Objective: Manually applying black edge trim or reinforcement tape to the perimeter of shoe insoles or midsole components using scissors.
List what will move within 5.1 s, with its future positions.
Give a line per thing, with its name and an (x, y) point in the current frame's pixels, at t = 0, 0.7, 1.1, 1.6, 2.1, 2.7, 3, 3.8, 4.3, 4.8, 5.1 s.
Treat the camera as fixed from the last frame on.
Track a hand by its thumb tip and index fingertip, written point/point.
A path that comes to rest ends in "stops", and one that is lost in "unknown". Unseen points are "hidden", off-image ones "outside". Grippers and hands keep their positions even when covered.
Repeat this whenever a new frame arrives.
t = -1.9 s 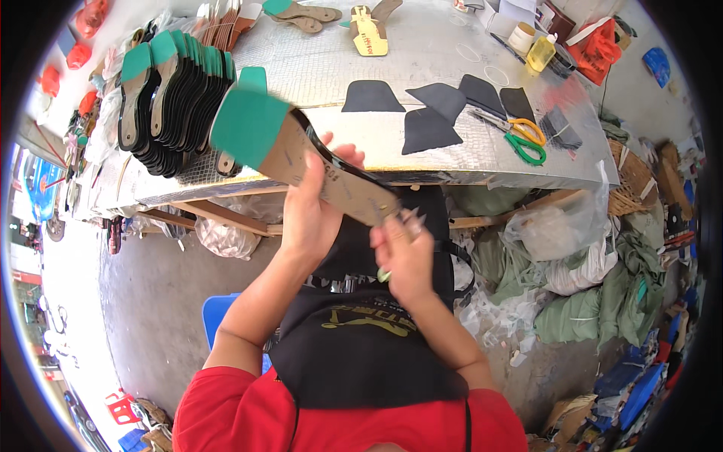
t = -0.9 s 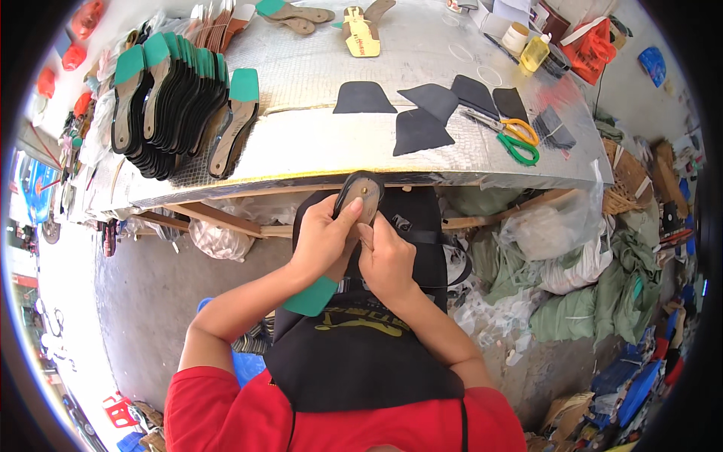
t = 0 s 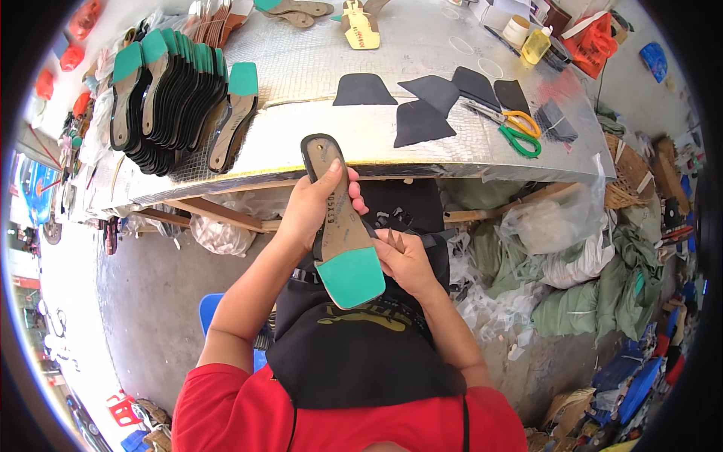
tan insole with green toe and yellow underside: (341, 223) (307, 235) (291, 234) (300, 244) (316, 241) (347, 253) (342, 260) (336, 237) (385, 235) (376, 192) (361, 166)
small green-handled thread snips: (396, 243) (393, 233) (364, 278) (340, 229) (356, 230) (375, 203) hidden hidden hidden (414, 221) (393, 232)
black edge tape strip: (375, 234) (361, 240) (348, 222) (360, 218) (392, 214) stops
left hand: (337, 161)/(353, 175) (286, 175)/(316, 212) (250, 187)/(286, 207) (255, 202)/(294, 218) (321, 222)/(334, 227) (337, 204)/(341, 185) (328, 183)/(351, 200) (295, 178)/(337, 193) (363, 214)/(401, 234) (366, 224)/(384, 224) (326, 219)/(331, 191)
right hand: (374, 239)/(362, 245) (376, 231)/(366, 224) (362, 238)/(346, 246) (345, 223)/(330, 231) (338, 235)/(345, 240) (358, 196)/(363, 208) (352, 247)/(358, 250) (360, 248)/(359, 238) (440, 209)/(438, 191) (395, 210)/(397, 210) (397, 195)/(381, 190)

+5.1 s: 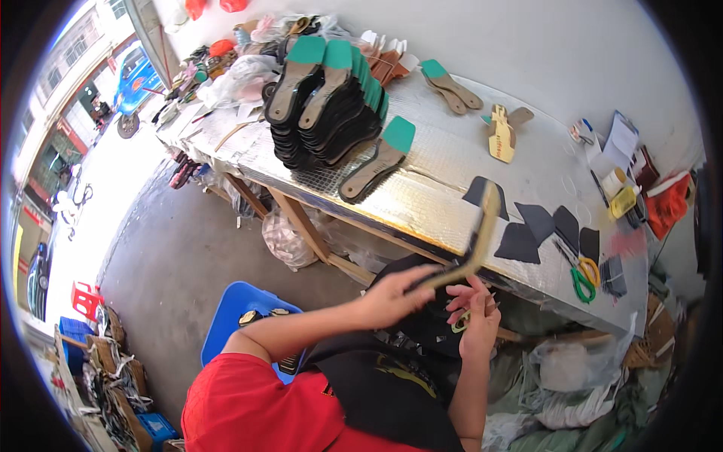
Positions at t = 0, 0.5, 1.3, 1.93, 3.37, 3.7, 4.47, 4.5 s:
tan insole with green toe and yellow underside: (472, 258) (290, 61) (292, 67) stops
tan insole with green toe and yellow underside: (500, 134) (500, 134) (500, 134) (500, 134) (503, 137) (469, 67) (481, 281) (481, 288)
small green-handled thread snips: (465, 318) (483, 313) (482, 298) hidden (520, 357) (524, 340) hidden hidden
black edge tape strip: (460, 303) (460, 303) (454, 287) (455, 322) (471, 326) (471, 326) (516, 281) (510, 284)
left hand: (427, 285)/(437, 265) (300, 82)/(280, 73) (431, 285)/(431, 280) (447, 276)/(441, 279) (487, 135)/(514, 132) (469, 79)/(463, 53) (486, 251)/(496, 241) (485, 261)/(496, 252)
right hand: (484, 291)/(470, 281) (468, 307)/(460, 302) (476, 299)/(481, 298) (471, 346)/(472, 346) (524, 342)/(517, 337) (524, 323)/(518, 323) (519, 296)/(525, 283) (512, 298)/(518, 285)

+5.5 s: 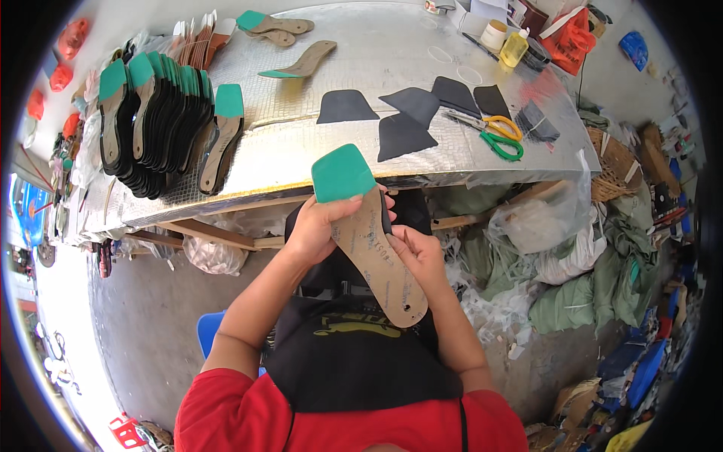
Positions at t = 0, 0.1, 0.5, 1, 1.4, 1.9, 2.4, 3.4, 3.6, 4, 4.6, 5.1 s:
tan insole with green toe and yellow underside: (366, 235) (368, 235) (372, 231) (354, 214) (367, 238) (366, 230) (320, 178) (331, 245) (327, 248) (343, 246) (343, 230) (344, 225)
small green-handled thread snips: (407, 242) (410, 239) (404, 243) (389, 268) (411, 226) (408, 221) (357, 281) (396, 229) (386, 245) (367, 241) (398, 241) (400, 239)
black edge tape strip: (386, 220) (387, 225) (394, 228) (381, 256) (389, 246) (390, 252) (345, 245) (371, 210) (372, 209) (375, 211) (370, 215) (374, 235)
left hand: (361, 197)/(382, 188) (363, 200)/(381, 190) (369, 203)/(389, 200) (365, 211)/(373, 213) (388, 242)/(393, 249) (378, 236)/(385, 238) (329, 169)/(341, 179) (357, 238)/(342, 231) (350, 226)/(346, 231) (358, 200)/(360, 214) (348, 182)/(365, 193) (345, 173)/(357, 184)
right hand: (389, 236)/(384, 235) (392, 237)/(386, 245) (388, 242)/(388, 255) (381, 260)/(381, 253) (395, 213)/(387, 214) (387, 220)/(381, 220) (358, 275)/(359, 260) (397, 220)/(391, 211) (390, 238)/(389, 226) (360, 231)/(368, 218) (380, 234)/(373, 238) (379, 240)/(367, 244)

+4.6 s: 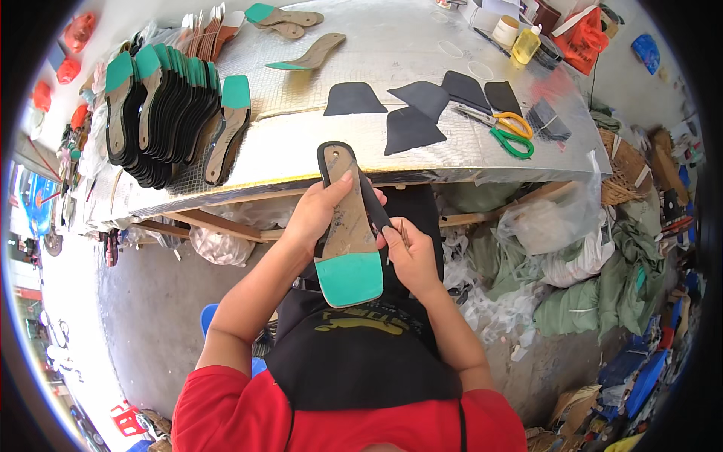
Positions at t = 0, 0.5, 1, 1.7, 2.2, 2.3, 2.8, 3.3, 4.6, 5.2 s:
tan insole with green toe and yellow underside: (347, 224) (348, 218) (335, 221) (331, 231) (336, 236) (332, 233) (344, 234) (361, 261) (375, 233) (403, 209)
small green-handled thread snips: (402, 236) (404, 235) (398, 236) (388, 230) (381, 227) (408, 229) (386, 244) (390, 211) (424, 255) (442, 227)
black edge tape strip: (375, 209) (378, 229) (375, 221) (374, 213) (364, 222) (323, 193) (348, 194) (377, 256) (384, 244) (386, 203)
left hand: (352, 175)/(370, 186) (350, 166)/(362, 177) (329, 183)/(361, 210) (296, 177)/(330, 203) (304, 183)/(337, 211) (306, 185)/(339, 215) (364, 213)/(359, 217) (357, 195)/(372, 199) (331, 188)/(391, 230) (381, 231)/(401, 240)
right hand: (385, 229)/(377, 232) (383, 235)/(371, 238) (380, 228)/(382, 231) (388, 224)/(370, 228) (391, 221)/(377, 227) (403, 211)/(389, 222) (369, 237)/(373, 246) (376, 205)/(383, 222) (432, 223)/(426, 201) (409, 216)/(415, 218)

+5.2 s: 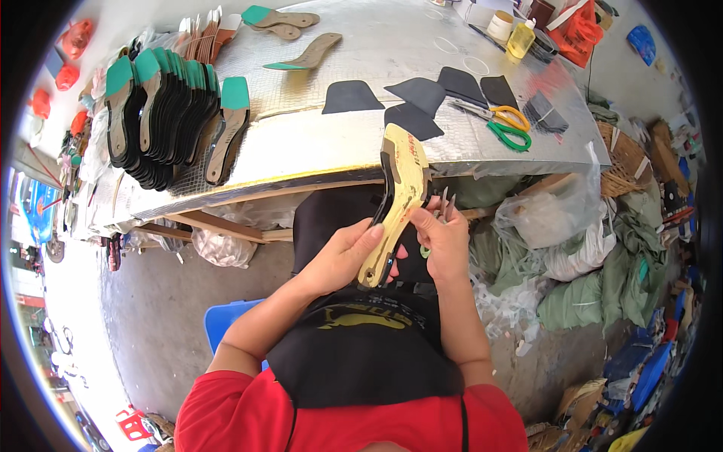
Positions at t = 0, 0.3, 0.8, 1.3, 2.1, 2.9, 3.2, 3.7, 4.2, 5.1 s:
tan insole with green toe and yellow underside: (401, 203) (362, 205) (113, 88) (114, 106) (111, 111) stops
small green-handled thread snips: (441, 220) (401, 229) (434, 223) (408, 230) (366, 242) (491, 240) (463, 241) (357, 207) (378, 200) (371, 216)
black edge tape strip: (384, 198) (349, 208) hidden hidden hidden hidden hidden hidden hidden hidden
long black edge tape strip: (356, 285) (356, 285) (356, 285) (356, 285) (329, 266) (299, 260) (312, 275) (351, 273) (348, 198) (348, 192)
left hand: (380, 225)/(400, 235) (371, 236)/(374, 256) (134, 113)/(107, 128) (136, 103)/(105, 120) (298, 264)/(304, 271) (180, 256)/(183, 248) (188, 228)/(189, 215) (332, 230)/(331, 190) (342, 232)/(344, 189) (333, 212)/(332, 190)
right hand: (408, 210)/(414, 213) (385, 211)/(385, 217) (417, 221)/(410, 224) (409, 241)/(403, 241) (345, 254)/(346, 245) (473, 246)/(477, 247) (453, 241)/(456, 240) (325, 210)/(336, 201) (345, 210)/(350, 200) (344, 213)/(347, 206)

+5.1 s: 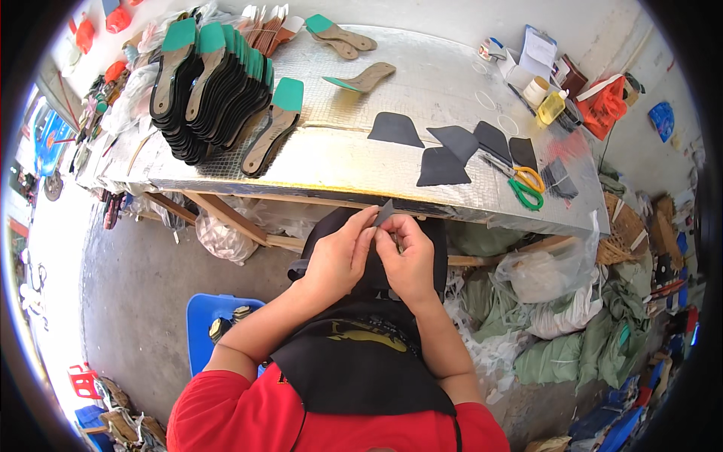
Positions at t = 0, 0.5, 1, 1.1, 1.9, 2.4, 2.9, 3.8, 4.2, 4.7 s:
small green-handled thread snips: (400, 241) (495, 242) hidden hidden hidden hidden hidden hidden (562, 271) (467, 239)
long black edge tape strip: (384, 215) (386, 206) (399, 369) (403, 364) (395, 312) (435, 359) (480, 374) (607, 378) (519, 300) (464, 217)
left hand: (369, 230)/(371, 210) (266, 194)/(279, 201) (153, 266)/(156, 265) (160, 249)/(163, 250) (371, 305)/(368, 302) (244, 316)/(235, 317) (335, 287)/(330, 279) (463, 296)/(462, 281) (507, 271)/(515, 240) (460, 206)/(456, 209)
right hand: (376, 233)/(380, 227) (510, 216)/(503, 215) (651, 326)/(650, 326) (605, 345)/(603, 344) (416, 320)/(423, 319) (620, 382)/(617, 390) unknown

